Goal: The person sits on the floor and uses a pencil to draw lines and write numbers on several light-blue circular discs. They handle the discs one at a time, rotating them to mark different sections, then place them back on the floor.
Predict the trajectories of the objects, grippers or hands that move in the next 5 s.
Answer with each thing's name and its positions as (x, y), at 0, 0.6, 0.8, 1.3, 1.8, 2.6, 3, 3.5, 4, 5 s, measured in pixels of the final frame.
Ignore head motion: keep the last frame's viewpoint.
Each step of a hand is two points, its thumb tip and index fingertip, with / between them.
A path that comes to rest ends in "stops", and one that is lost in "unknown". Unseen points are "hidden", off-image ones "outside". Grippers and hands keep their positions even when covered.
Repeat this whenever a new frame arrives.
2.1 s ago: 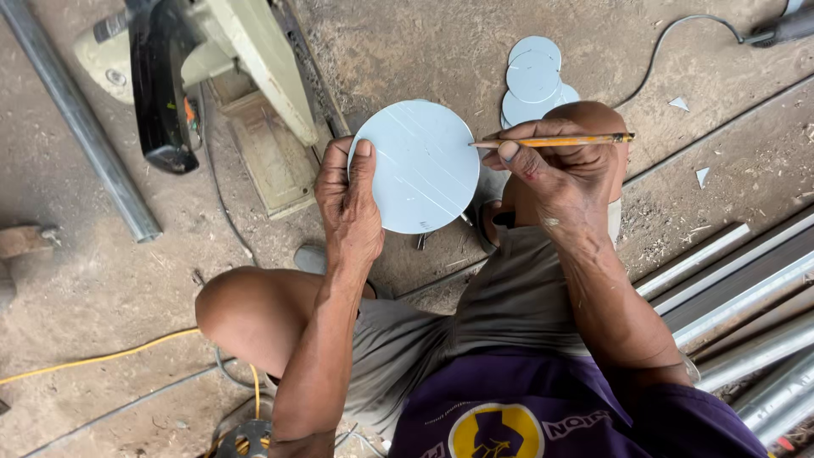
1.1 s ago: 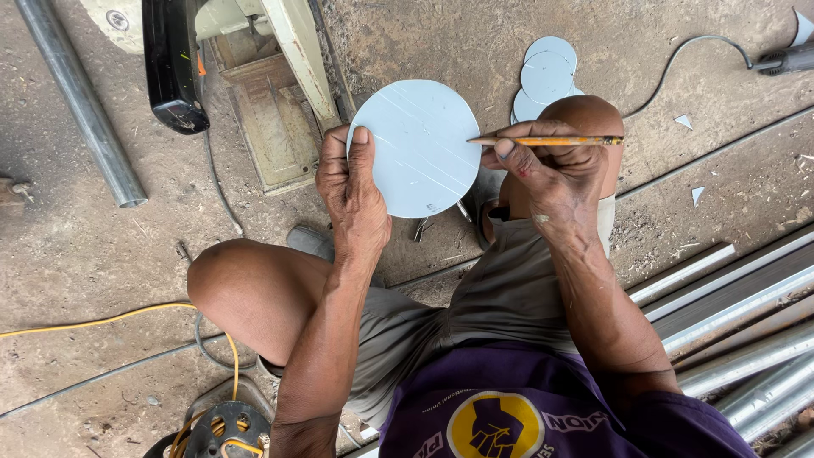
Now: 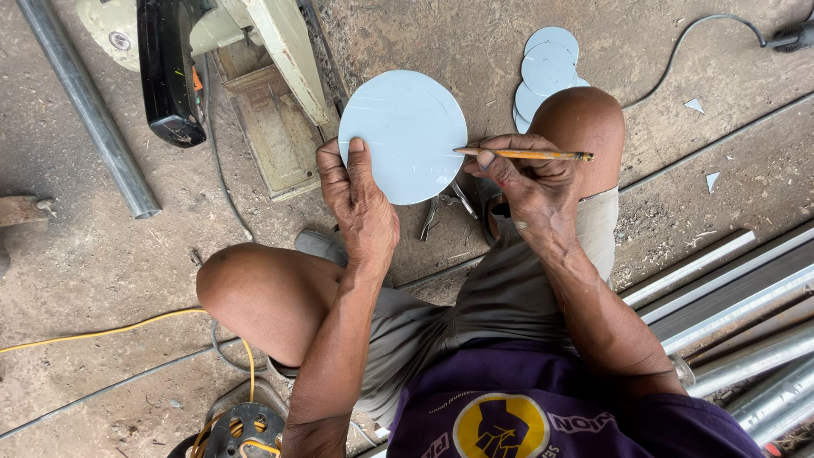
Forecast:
yellow pencil: (524, 154) (530, 156) (551, 141) (551, 129) (537, 144) (538, 150) (538, 155) (561, 143) (549, 142) (572, 141)
light-blue disc with scratches: (403, 137) (412, 133) (424, 135) (426, 139) (424, 132) (424, 138) (426, 138) (444, 141) (433, 134) (451, 143)
left hand: (356, 148)/(361, 151) (368, 147)/(371, 148) (396, 154)/(384, 143) (409, 164)/(393, 152) (408, 155)/(390, 145) (411, 164)/(393, 148) (411, 161)/(399, 148) (434, 169)/(420, 147) (429, 165)/(415, 146) (442, 172)/(431, 156)
right hand: (487, 158)/(487, 147) (491, 157)/(491, 148) (509, 143)/(508, 135) (509, 134)/(508, 125) (501, 146)/(501, 138) (502, 149)/(501, 143) (503, 154)/(500, 147) (522, 146)/(517, 141) (512, 142)/(507, 137) (535, 143)/(529, 137)

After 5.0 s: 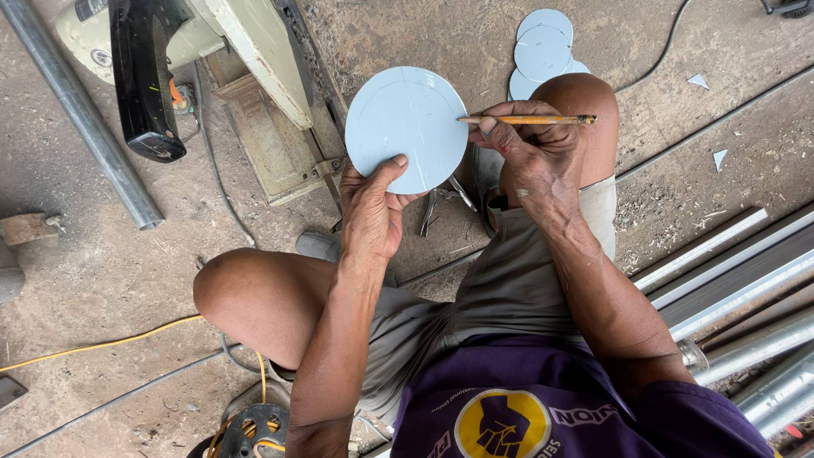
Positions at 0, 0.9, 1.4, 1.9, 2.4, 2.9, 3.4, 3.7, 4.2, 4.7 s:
yellow pencil: (527, 120) (508, 123) (515, 126) (521, 122) (511, 131) (510, 138) (530, 126) (521, 126) (510, 135) (509, 140)
left hand: (398, 161)/(388, 145) (395, 159)/(382, 142) (377, 148)/(378, 131) (402, 169)/(391, 145) (402, 156)/(382, 133) (404, 163)/(379, 138) (410, 164)/(394, 145) (409, 164)/(393, 144) (405, 163)/(381, 139) (406, 166)/(378, 144)
right hand: (487, 124)/(482, 117) (468, 124)/(464, 120) (477, 129)/(475, 123) (484, 123)/(483, 119) (477, 132)/(474, 128) (477, 138)/(475, 132) (492, 129)/(489, 122) (482, 131)/(480, 124) (476, 135)/(475, 129) (474, 138)/(473, 135)

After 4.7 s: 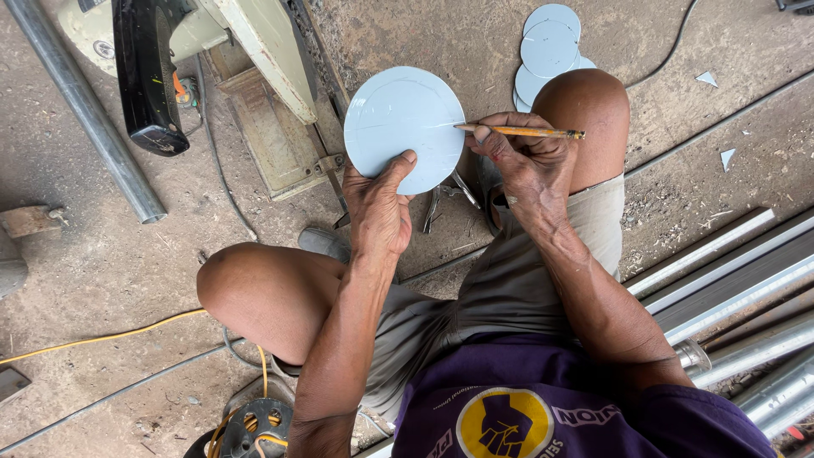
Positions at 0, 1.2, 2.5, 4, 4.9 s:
yellow pencil: (519, 131) (510, 141) (516, 131) (534, 121) (521, 107)
left hand: (410, 158)/(381, 135) (405, 158)/(382, 139) (407, 151)/(392, 135) (412, 152)/(400, 130) (413, 152)/(400, 134)
right hand: (482, 129)/(481, 125) (473, 142)/(471, 136) (481, 129)/(480, 123) (499, 121)/(498, 113) (480, 109)/(477, 107)

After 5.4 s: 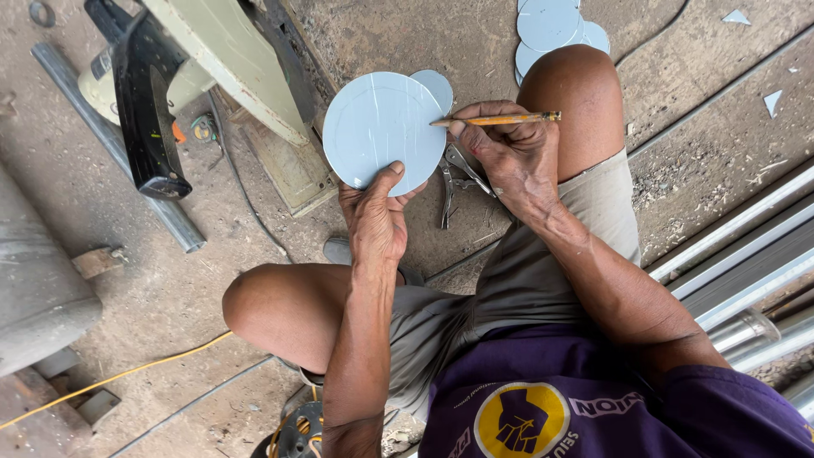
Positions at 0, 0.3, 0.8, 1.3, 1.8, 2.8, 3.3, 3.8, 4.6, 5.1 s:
yellow pencil: (496, 120) (524, 117) (520, 119) (518, 104) (516, 117) (519, 106) (518, 119) (515, 122) (521, 107) (562, 56)
light-blue disc with scratches: (384, 134) (390, 140) (394, 135) (402, 132) (398, 129) (405, 132) (403, 133) (400, 131) (396, 128) (391, 137)
left hand: (397, 169)/(374, 145) (422, 174)/(401, 150) (422, 167)/(398, 145) (420, 166)/(397, 144) (419, 161)/(395, 141) (417, 160)/(405, 140) (416, 159)/(408, 141) (415, 157)/(397, 138) (416, 155)/(398, 134) (411, 142)/(392, 133)
right hand: (457, 129)/(453, 122) (485, 127)/(482, 120) (481, 130)/(479, 123) (477, 114)/(475, 109) (477, 124)/(473, 119) (481, 115)/(478, 109) (481, 126)/(479, 119) (477, 132)/(475, 125) (484, 116)/(482, 110) (507, 67)/(509, 62)

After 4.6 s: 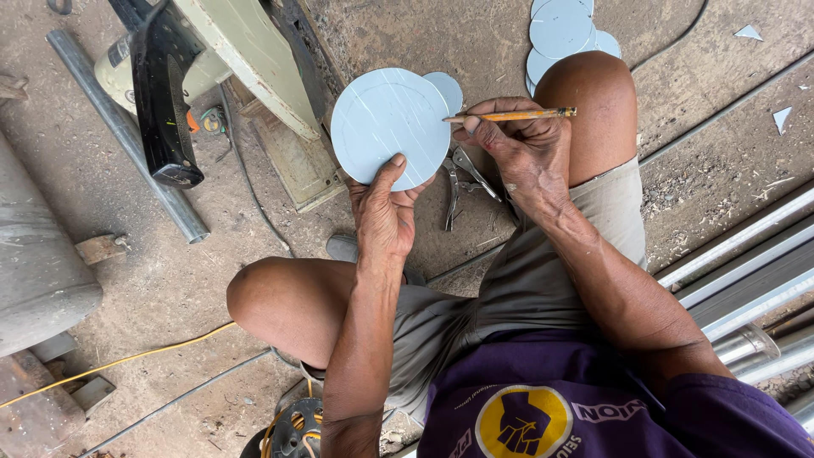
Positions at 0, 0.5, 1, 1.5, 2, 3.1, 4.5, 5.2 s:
yellow pencil: (510, 116) (554, 63) outside outside hidden outside outside outside
light-blue disc with scratches: (390, 130) (389, 132) (452, 85) outside outside stops
light-blue disc with edge stripe: (561, 28) (561, 28) (561, 28) (561, 28) outside (529, 14) (510, 170) (483, 130)
left hand: (398, 161)/(382, 138) (398, 146)/(380, 136) (450, 109)/(436, 102) outside outside outside (541, 85)/(533, 69) (540, 28)/(511, 5)
right hand: (471, 124)/(469, 117) (495, 72)/(498, 67) outside outside outside outside outside outside

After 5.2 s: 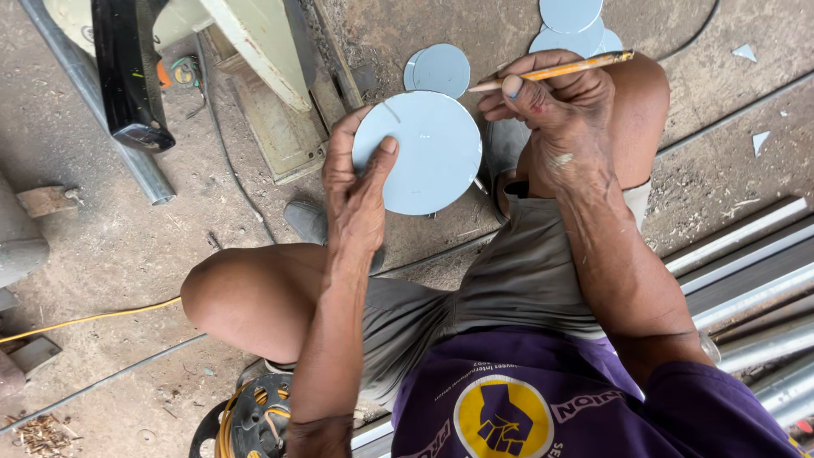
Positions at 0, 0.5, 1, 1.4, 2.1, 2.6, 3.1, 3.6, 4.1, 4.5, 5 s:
yellow pencil: (552, 71) (522, 73) (515, 80) (512, 87) (513, 85) (515, 83) (518, 89) (524, 91) (531, 86) stops
light-blue disc with edge stripe: (417, 153) (401, 138) (397, 151) (391, 155) (388, 148) (390, 145) (390, 145) (392, 143) stops
left hand: (395, 143)/(379, 114) (383, 119)/(372, 85) (383, 131)/(376, 98) (376, 134)/(368, 103) (368, 129)/(359, 96) (370, 127)/(359, 95) (364, 130)/(353, 103) (365, 128)/(354, 102) (370, 127)/(361, 100) (368, 124)/(359, 95) (361, 127)/(349, 96)
right hand: (509, 85)/(509, 74) (476, 89)/(479, 76) (470, 103)/(473, 90) (467, 109)/(469, 98) (466, 106)/(468, 96) (469, 101)/(473, 89) (470, 107)/(471, 98) (476, 108)/(479, 100) (482, 106)/(483, 96) stops

